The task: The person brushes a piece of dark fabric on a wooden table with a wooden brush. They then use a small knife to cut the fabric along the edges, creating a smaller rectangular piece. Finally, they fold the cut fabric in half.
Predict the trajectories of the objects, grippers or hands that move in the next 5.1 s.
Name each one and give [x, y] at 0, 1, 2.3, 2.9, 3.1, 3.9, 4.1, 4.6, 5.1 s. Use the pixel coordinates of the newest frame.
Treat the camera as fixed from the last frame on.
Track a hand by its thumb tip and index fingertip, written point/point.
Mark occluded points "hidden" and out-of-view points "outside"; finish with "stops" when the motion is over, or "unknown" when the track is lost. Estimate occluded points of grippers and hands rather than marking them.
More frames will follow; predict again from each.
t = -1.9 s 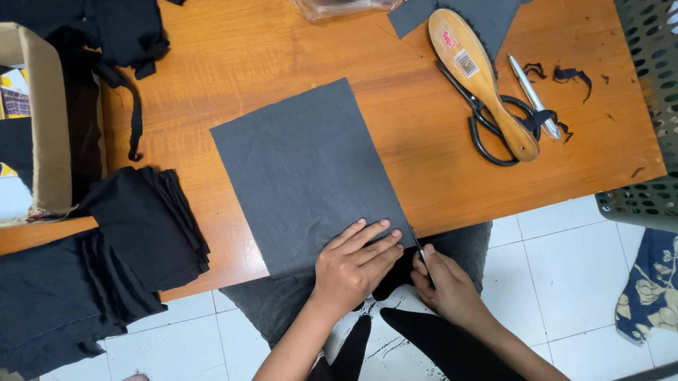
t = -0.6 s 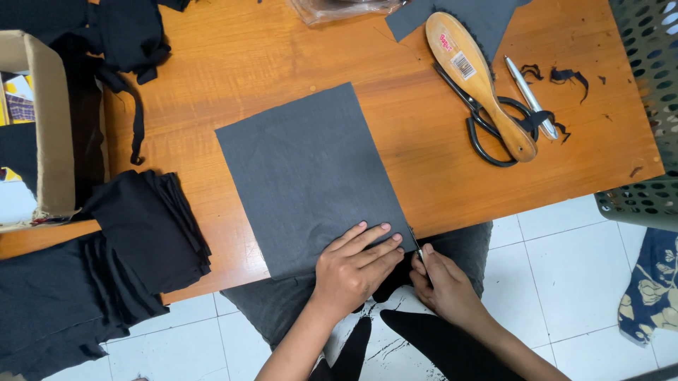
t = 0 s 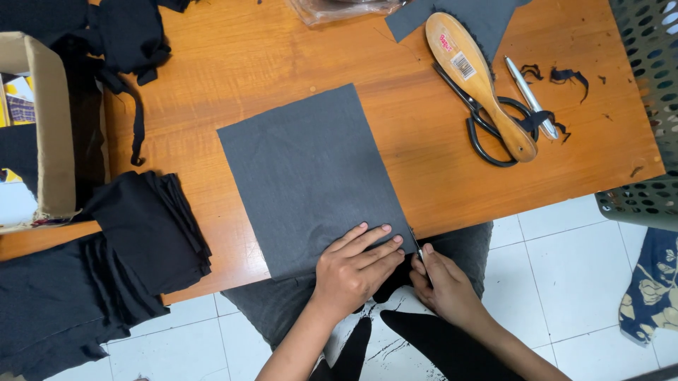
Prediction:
dark gray rectangular fabric piece: [315, 181] [316, 181] [319, 192] [327, 194] stops
small metal thread snips: [422, 255] [421, 256] [461, 265] [430, 270] [428, 267] stops
left hand: [399, 254]/[405, 255] [401, 254]/[404, 255] [411, 288]/[416, 289] [407, 257]/[415, 269] [408, 259]/[403, 259] [407, 264]/[405, 267] [408, 264]/[407, 268] stops
right hand: [425, 244]/[420, 278] [425, 245]/[422, 277] [469, 252]/[449, 274] [436, 263]/[427, 293] [430, 259]/[429, 291] [430, 252]/[436, 307] stops

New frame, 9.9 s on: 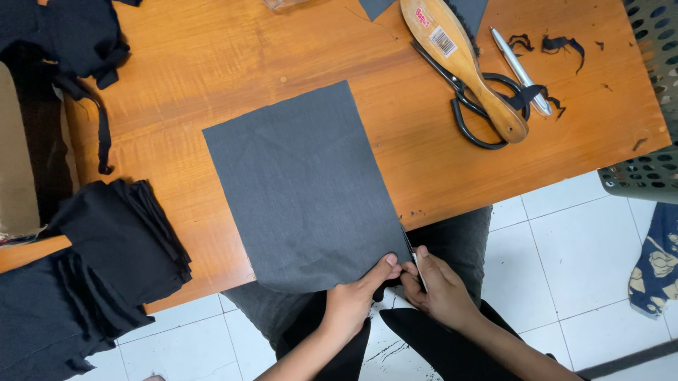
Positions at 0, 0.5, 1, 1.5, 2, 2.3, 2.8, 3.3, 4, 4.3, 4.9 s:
small metal thread snips: [414, 256] [415, 257] [414, 256] [414, 255] [413, 256] [413, 256] [414, 256] [414, 256] [447, 262] [433, 247] [460, 251]
left hand: [392, 259]/[395, 258] [391, 257]/[394, 257] [392, 258]/[395, 257] [392, 257]/[394, 256] [392, 259]/[393, 259] [393, 261]/[393, 263] [393, 262]/[395, 266] [393, 263]/[394, 262] [374, 260]/[390, 273] [366, 261]/[379, 279] [380, 256]/[384, 257]
right hand: [417, 248]/[420, 294] [417, 252]/[418, 294] [417, 251]/[415, 288] [417, 248]/[416, 287] [416, 246]/[419, 292] [416, 246]/[421, 296] [416, 247]/[420, 296] [418, 247]/[419, 292] [457, 251]/[430, 277] [442, 225]/[417, 254] [471, 242]/[433, 241]

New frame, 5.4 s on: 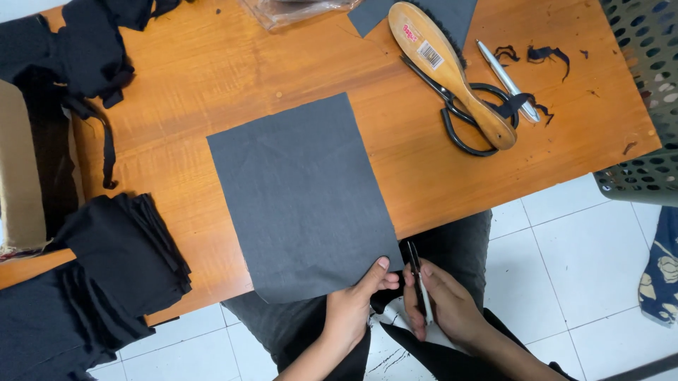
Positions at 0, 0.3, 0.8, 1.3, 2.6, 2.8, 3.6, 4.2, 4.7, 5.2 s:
right hand: [422, 263]/[406, 288] [414, 261]/[405, 293] [412, 257]/[410, 306] [412, 255]/[404, 294] [409, 256]/[405, 291] [410, 256]/[404, 289] [411, 255]/[403, 286] [409, 256]/[400, 287] [409, 256]/[408, 297] [409, 255]/[409, 301]

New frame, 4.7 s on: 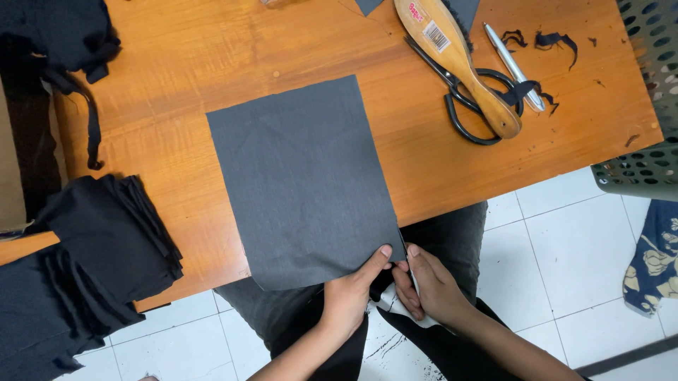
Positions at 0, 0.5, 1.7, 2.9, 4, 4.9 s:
left hand: [386, 248]/[382, 247] [387, 250]/[382, 252] [386, 252]/[374, 232] [386, 259]/[378, 242] stops

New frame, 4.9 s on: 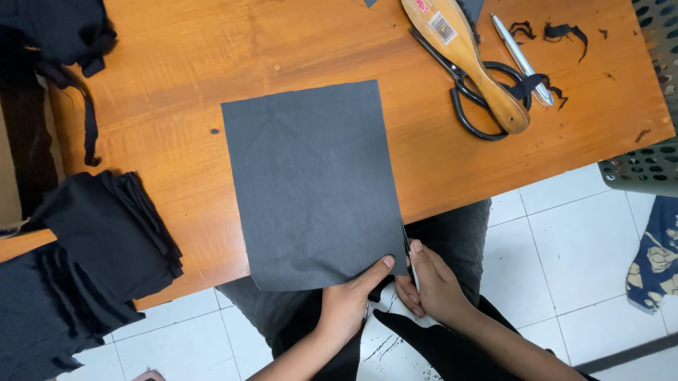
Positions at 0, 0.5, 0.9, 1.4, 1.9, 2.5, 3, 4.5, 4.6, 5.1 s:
small metal thread snips: [411, 258] [410, 257] [412, 258] [412, 257] [411, 257] [411, 255] [411, 253] [409, 251] [410, 250] [481, 243]
left hand: [389, 259]/[380, 241] [390, 260]/[382, 245] [390, 262]/[382, 246] [391, 262]/[383, 246] [391, 262]/[384, 247] [391, 264]/[384, 247] [390, 264]/[385, 248] [389, 265]/[386, 249] [390, 265]/[385, 249] [431, 341]/[438, 327]
right hand: [411, 241]/[408, 290] [411, 243]/[400, 283] [414, 240]/[406, 285] [412, 241]/[397, 276] [413, 241]/[399, 282] [412, 241]/[391, 280] [411, 239]/[403, 286] [411, 236]/[402, 278] [413, 235]/[403, 280] [498, 234]/[460, 238]

